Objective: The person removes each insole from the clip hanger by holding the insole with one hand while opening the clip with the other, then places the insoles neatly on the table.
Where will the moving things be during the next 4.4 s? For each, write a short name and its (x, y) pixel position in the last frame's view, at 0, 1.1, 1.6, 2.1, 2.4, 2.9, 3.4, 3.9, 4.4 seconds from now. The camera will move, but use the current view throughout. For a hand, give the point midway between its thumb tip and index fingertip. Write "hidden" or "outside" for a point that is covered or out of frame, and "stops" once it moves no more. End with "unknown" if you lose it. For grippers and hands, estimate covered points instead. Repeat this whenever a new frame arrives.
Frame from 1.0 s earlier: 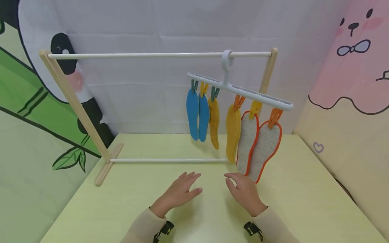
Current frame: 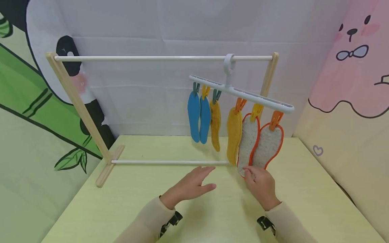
grey insole with orange trim: (267, 147) (269, 148) (271, 147) (271, 144) (269, 144) (264, 151) (257, 155) stops
left hand: (209, 175) (228, 162) (237, 157) (241, 154) (243, 153) (248, 145) (251, 127) (267, 116) (264, 109)
right hand: (240, 169) (257, 164) (270, 157) (270, 148) (266, 148) (263, 154) (258, 155) stops

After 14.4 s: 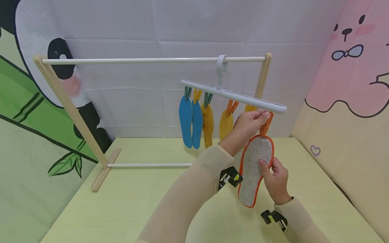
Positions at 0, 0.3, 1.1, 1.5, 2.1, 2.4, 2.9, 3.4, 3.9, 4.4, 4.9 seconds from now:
grey insole with orange trim: (255, 170) (256, 171) (255, 171) (257, 171) (260, 171) (263, 170) (265, 169) (266, 169) (266, 170) (263, 169) (261, 170)
right hand: (254, 159) (254, 160) (254, 161) (257, 160) (259, 160) (263, 158) (264, 158) (265, 157) (267, 156) (263, 154) (262, 155)

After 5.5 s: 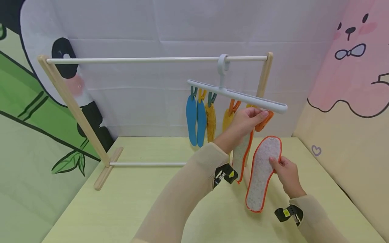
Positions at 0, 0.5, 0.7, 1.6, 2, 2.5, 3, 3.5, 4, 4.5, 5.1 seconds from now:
grey insole with orange trim: (263, 173) (263, 173) (263, 172) (264, 173) (265, 174) (265, 172) (267, 174) (267, 176) (269, 179) stops
right hand: (264, 157) (264, 159) (264, 158) (265, 158) (266, 159) (266, 158) (268, 159) (268, 161) (269, 165) (268, 166) (265, 165)

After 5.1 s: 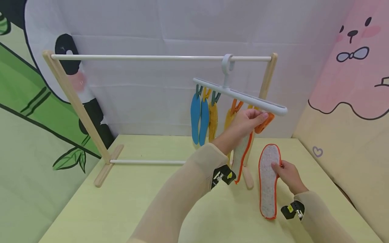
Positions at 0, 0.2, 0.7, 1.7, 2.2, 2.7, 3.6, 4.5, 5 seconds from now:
grey insole with orange trim: (269, 180) (267, 180) (267, 181) (266, 183) (267, 186) (267, 189) (268, 192) (268, 195) (268, 197)
right hand: (266, 165) (265, 164) (264, 165) (263, 167) (263, 170) (262, 173) (263, 176) (263, 179) (265, 181)

